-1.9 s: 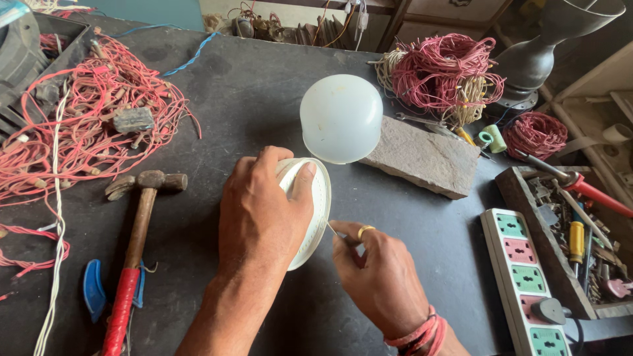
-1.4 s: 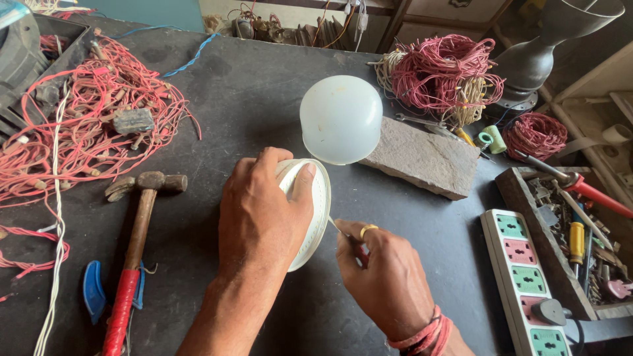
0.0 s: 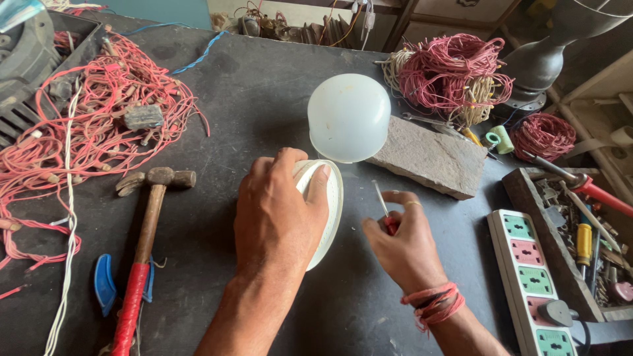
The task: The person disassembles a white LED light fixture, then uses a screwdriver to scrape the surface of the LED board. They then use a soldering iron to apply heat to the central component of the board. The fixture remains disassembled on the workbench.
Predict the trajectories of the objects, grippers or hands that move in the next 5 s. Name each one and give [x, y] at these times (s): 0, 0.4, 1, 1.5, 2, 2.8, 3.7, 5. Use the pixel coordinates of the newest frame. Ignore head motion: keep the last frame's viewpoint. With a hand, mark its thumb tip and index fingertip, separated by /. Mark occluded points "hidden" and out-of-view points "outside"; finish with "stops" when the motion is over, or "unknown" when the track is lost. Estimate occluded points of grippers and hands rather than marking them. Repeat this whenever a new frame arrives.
white LED bulb body with LED board: [318, 214] [320, 213] [319, 212] [319, 212] [317, 210] [311, 206] [308, 201] [306, 195]
small red-handled screwdriver: [389, 220] [375, 227] [357, 243] [371, 246] [364, 241] [352, 255] [346, 264] [338, 288]
left hand: [326, 174]/[304, 159] [326, 170]/[305, 152] [325, 172]/[302, 155] [325, 169]/[304, 156] [320, 168]/[303, 156] [304, 159]/[295, 143] [302, 157]/[291, 145] [306, 172]/[292, 152]
right hand: [365, 217]/[380, 209] [372, 231]/[361, 216] [353, 243]/[346, 226] [357, 243]/[348, 226] [348, 239]/[350, 229] [345, 256]/[340, 237] [333, 264]/[327, 249] [329, 275]/[319, 252]

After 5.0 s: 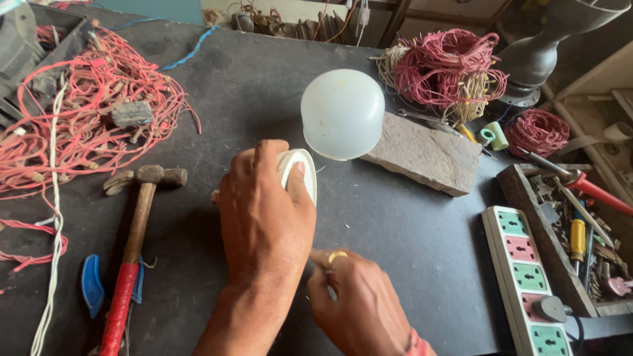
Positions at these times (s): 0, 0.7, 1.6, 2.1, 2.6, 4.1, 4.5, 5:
white LED bulb body with LED board: [299, 193] [291, 215] [292, 198] [291, 198] [289, 210] [299, 191] [285, 231] [294, 216]
small red-handled screwdriver: [331, 287] [336, 270] [336, 259] [335, 254] [371, 211] [371, 225] [337, 225] [342, 244]
left hand: [299, 169]/[284, 149] [283, 162]/[273, 146] [290, 172]/[281, 158] [287, 170]/[279, 156] [279, 166]/[269, 151] [314, 198]/[308, 156] [288, 185]/[295, 161] [284, 161]/[280, 155]
right hand: [323, 274]/[313, 250] [323, 267]/[316, 245] [323, 253]/[314, 237] [319, 243]/[316, 224] [362, 220]/[353, 202] [387, 179]/[341, 202] [343, 224]/[334, 230] [337, 245]/[334, 233]

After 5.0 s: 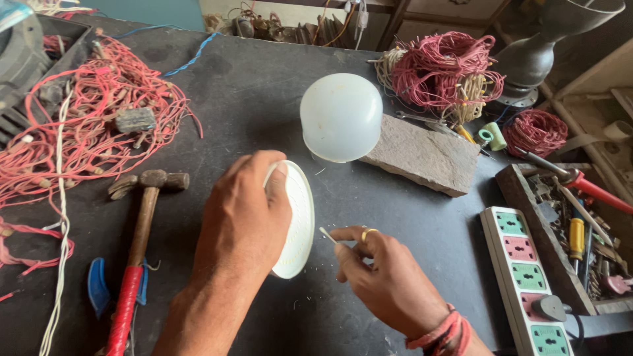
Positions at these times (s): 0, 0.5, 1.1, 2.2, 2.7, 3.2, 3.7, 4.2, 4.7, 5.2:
white LED bulb body with LED board: [291, 220] [292, 216] [298, 207] [312, 188] [310, 195] [313, 193] [302, 204] [301, 209] [310, 212] [318, 216]
small red-handled screwdriver: [339, 246] [332, 254] [332, 254] [344, 260] [382, 236] [381, 198] [380, 201] [375, 204] [402, 220] [402, 220]
red-handled soldering iron: [581, 183] [581, 183] [581, 183] [581, 183] [581, 183] [581, 183] [581, 183] [581, 183] [583, 183] [613, 170]
left hand: [280, 165]/[277, 159] [280, 166]/[275, 157] [286, 157]/[284, 147] [306, 168]/[305, 145] [297, 158]/[294, 137] [282, 146]/[285, 135] [260, 149]/[275, 148] [288, 141]/[275, 156] [296, 147]/[287, 157] [312, 147]/[295, 161]
right hand: [334, 248]/[331, 236] [328, 254]/[327, 250] [331, 257]/[327, 251] [331, 247]/[328, 243] [361, 237]/[358, 225] [379, 195]/[369, 204] [357, 211]/[344, 207] [394, 192]/[380, 188] [617, 184]/[583, 182] [632, 158]/[622, 176]

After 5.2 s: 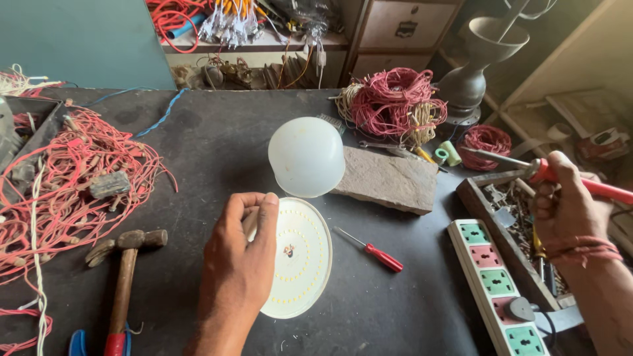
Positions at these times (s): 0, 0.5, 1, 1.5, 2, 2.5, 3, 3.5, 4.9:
red-handled soldering iron: [549, 173] [499, 224] [476, 218] [457, 214] [443, 203] [435, 205] [478, 212] [456, 210] [401, 230]
left hand: [275, 194]/[263, 207] [277, 198]/[267, 201] [278, 194]/[268, 201] [274, 201]/[265, 198] [275, 202]/[270, 194] [275, 203]/[273, 196] [263, 195]/[264, 188] [264, 190]/[262, 188] [262, 189]/[257, 209]
right hand: [560, 162]/[556, 178] [515, 215]/[506, 215] [484, 205]/[478, 215] [465, 199]/[461, 208] [451, 194]/[445, 202] [445, 194]/[439, 202] [490, 203]/[488, 220] [469, 198]/[460, 208] [405, 212]/[404, 226]

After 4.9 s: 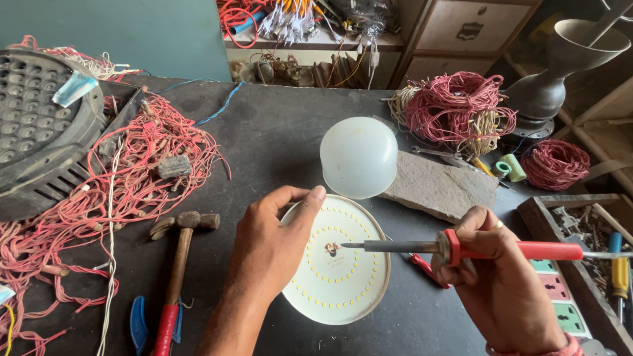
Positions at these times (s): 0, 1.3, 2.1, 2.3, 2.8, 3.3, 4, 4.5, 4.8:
red-handled soldering iron: [465, 248] [451, 251] [465, 247] [454, 249] [449, 253] [449, 255] [448, 257] stops
left hand: [324, 189]/[313, 208] [320, 186]/[313, 207] [319, 187]/[314, 204] [317, 187]/[314, 207] [318, 185]/[313, 204] [314, 186]/[309, 202] [311, 185]/[306, 202] stops
right hand: [471, 230]/[468, 244] [453, 239]/[457, 246] [469, 233]/[471, 242] [460, 235]/[462, 244] [456, 243]/[458, 251] [455, 248]/[455, 252] [452, 252]/[457, 254] [450, 253]/[457, 256] [451, 258]/[455, 259]

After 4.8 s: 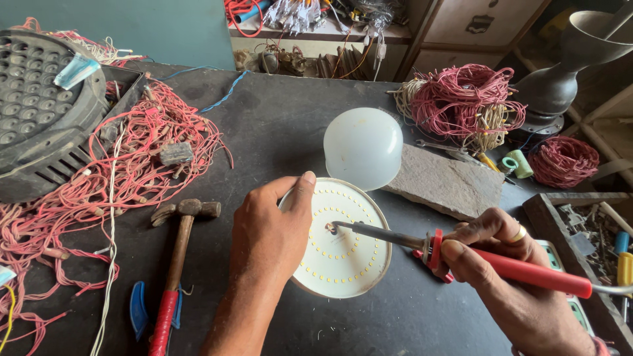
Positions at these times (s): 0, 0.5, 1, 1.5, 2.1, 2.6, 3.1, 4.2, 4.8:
red-handled soldering iron: [451, 252] [470, 247] [455, 247] [454, 248] [453, 246] [455, 249] [457, 249] [446, 258] [487, 249]
right hand: [457, 250]/[461, 251] [482, 232]/[487, 240] [466, 234]/[469, 242] [462, 235]/[465, 244] [462, 231]/[466, 245] [462, 236]/[466, 245] [464, 237]/[466, 241] [453, 250]/[464, 252] [491, 243]/[499, 249]

